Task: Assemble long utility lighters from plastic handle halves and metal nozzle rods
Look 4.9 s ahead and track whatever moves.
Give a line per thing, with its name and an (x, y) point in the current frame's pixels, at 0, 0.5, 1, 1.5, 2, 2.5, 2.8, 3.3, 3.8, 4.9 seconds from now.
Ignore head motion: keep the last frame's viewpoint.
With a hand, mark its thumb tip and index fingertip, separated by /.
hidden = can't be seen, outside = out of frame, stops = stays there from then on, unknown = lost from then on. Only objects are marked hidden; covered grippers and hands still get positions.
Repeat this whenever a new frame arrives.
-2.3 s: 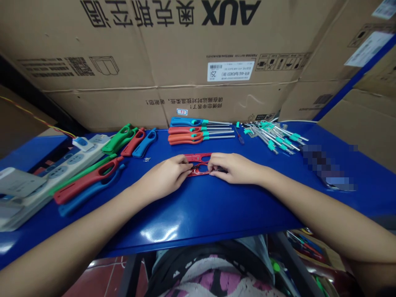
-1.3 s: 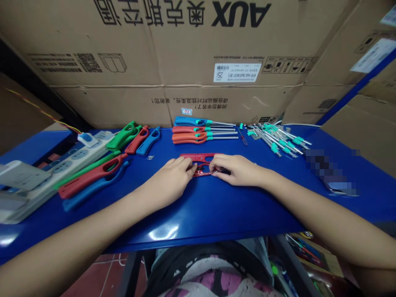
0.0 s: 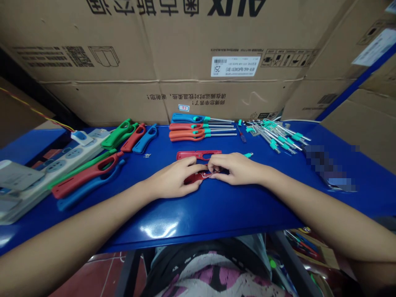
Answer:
red lighter handle half with inner wiring: (197, 176) (197, 173) (201, 168) (201, 168) (202, 167) (202, 167) (201, 166) (201, 167) (205, 169) (196, 169)
metal nozzle rod with teal collar: (247, 156) (253, 158) (243, 160) (234, 163) (226, 165) (236, 162) (237, 162) (237, 164) (236, 166) hidden
small teal plastic trigger: hidden hidden hidden hidden hidden hidden hidden (233, 141) (229, 153) (206, 167)
left hand: (199, 182)/(209, 171) (200, 178)/(206, 167) (200, 172)/(203, 167) (199, 174)/(205, 172) (199, 174)/(205, 172) (197, 173)/(203, 173) (197, 172)/(201, 173) (197, 172)/(200, 173) (202, 178)/(208, 173) (201, 175)/(202, 170)
right hand: (214, 177)/(213, 174) (217, 180)/(216, 176) (216, 173)/(215, 170) (216, 173)/(214, 171) (221, 154)/(218, 156) (255, 128)/(254, 125) (251, 132)/(248, 130) (232, 140)/(238, 138) (233, 155)/(233, 150) (214, 168)/(213, 171)

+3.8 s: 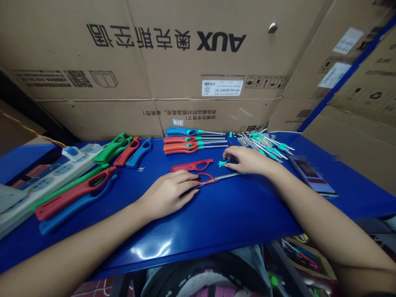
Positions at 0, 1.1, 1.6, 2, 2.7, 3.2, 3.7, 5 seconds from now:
red lighter handle half with inner wiring: (199, 181) (190, 182) (189, 184) (188, 184) (189, 185) (195, 184) (198, 185) (193, 185)
small teal plastic trigger: (222, 164) (200, 179) (199, 179) (199, 180) (199, 181) (201, 183) (202, 182) (199, 185)
left hand: (196, 191)/(202, 185) (195, 187)/(197, 182) (197, 188)/(196, 180) (197, 189)/(195, 181) (195, 188)/(201, 177) (194, 193)/(201, 180) (194, 191)/(202, 179) (198, 188)/(200, 185)
right hand: (226, 166)/(225, 161) (208, 180)/(206, 182) (207, 180)/(208, 182) (207, 182)/(207, 183) (207, 182)/(207, 185) (206, 184)/(205, 185) (205, 182)/(207, 183) (204, 190)/(201, 186)

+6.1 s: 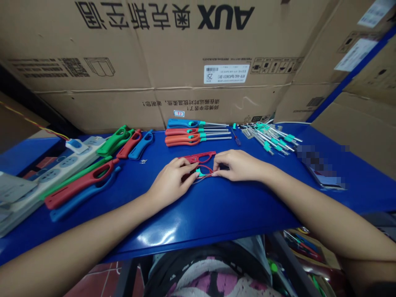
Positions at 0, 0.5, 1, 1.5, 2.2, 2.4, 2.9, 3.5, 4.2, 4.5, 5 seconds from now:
metal nozzle rod with teal collar: hidden (234, 173) (238, 174) (241, 168) (245, 159) (244, 159) (249, 161) stops
small translucent lighter gas insert: hidden hidden hidden (201, 150) (193, 162) (193, 164) (195, 165) (199, 171) stops
left hand: (198, 174)/(201, 167) (186, 183)/(196, 169) (194, 182)/(203, 171) (197, 180)/(204, 169) (195, 160)/(197, 159) (195, 162)/(197, 161) (200, 168)/(197, 166) (201, 173)/(204, 171) stops
right hand: (214, 175)/(216, 174) (248, 134)/(249, 133) (248, 136)/(251, 136) (209, 156)/(212, 157) (204, 184)/(205, 178) (207, 183)/(205, 182) (205, 173)/(207, 171) (206, 171)/(206, 172) (206, 171)/(208, 173) stops

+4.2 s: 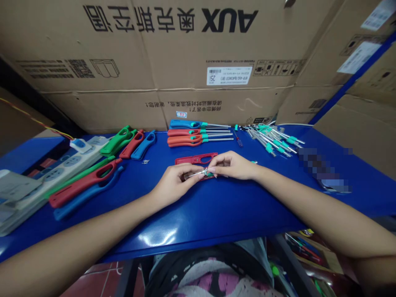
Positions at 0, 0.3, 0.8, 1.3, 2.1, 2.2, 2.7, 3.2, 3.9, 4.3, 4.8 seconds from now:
red lighter handle half with inner wiring: (193, 176) (193, 176) (193, 176) (193, 176) (193, 176) (193, 176) (193, 176) (203, 173) (201, 174) (198, 175) (198, 175)
left hand: (204, 176)/(207, 171) (204, 177)/(207, 172) (205, 176)/(208, 172) (205, 177)/(207, 173) (204, 174)/(205, 168) (204, 174)/(205, 169) (206, 174)/(207, 170) (201, 173)/(198, 170) (199, 178)/(201, 175) (199, 177)/(200, 176) (198, 179)/(198, 178)
right hand: (208, 172)/(210, 174) (208, 173)/(210, 175) (207, 173)/(211, 175) (205, 173)/(212, 175) (206, 165)/(211, 167) (206, 165)/(211, 167) (204, 167)/(210, 169) (210, 153)/(210, 157) (209, 157)/(209, 159) (206, 169)/(206, 166) (204, 172)/(204, 166)

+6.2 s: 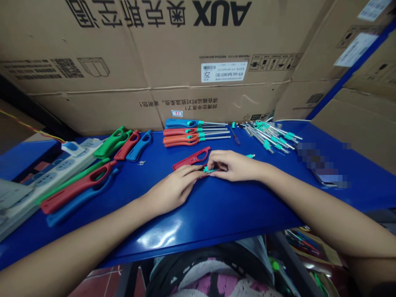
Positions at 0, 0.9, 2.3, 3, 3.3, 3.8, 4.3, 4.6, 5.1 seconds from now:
red lighter handle half with inner wiring: (203, 173) (204, 173) (196, 176) (195, 176) (195, 176) (197, 177) (196, 170) (196, 167) (196, 166)
red lighter handle cover half: (191, 159) (191, 159) (197, 166) (196, 173) (196, 172) (197, 173) (196, 167) stops
metal nozzle rod with teal collar: (249, 157) (228, 165) hidden (250, 157) (251, 157) (250, 158) (255, 157) (253, 153) (249, 147)
left hand: (196, 181)/(209, 175) (193, 181)/(209, 175) (190, 174)/(193, 163) (190, 181)/(188, 178) (191, 179)/(190, 176) (191, 182)/(190, 176) (193, 175)/(190, 171) (190, 172)/(189, 167) (193, 172)/(194, 166)
right hand: (213, 175)/(210, 173) (227, 166)/(218, 166) (210, 169)/(204, 157) (209, 177)/(201, 166) (209, 177)/(202, 165) (208, 178)/(202, 166) (211, 170)/(211, 166) (212, 169)/(209, 163) (212, 166)/(210, 161)

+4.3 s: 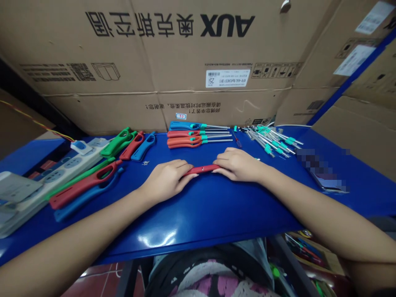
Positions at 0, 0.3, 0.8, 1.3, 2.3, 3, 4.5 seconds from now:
metal nozzle rod with teal collar: (257, 160) (255, 157) (251, 150) (247, 144) (245, 157) hidden (219, 164)
left hand: (196, 176)/(193, 172) (193, 173)/(192, 168) (196, 173)/(197, 167) (193, 167)/(198, 176) (200, 181)/(203, 170) (197, 177)/(200, 168) (196, 175)/(198, 170)

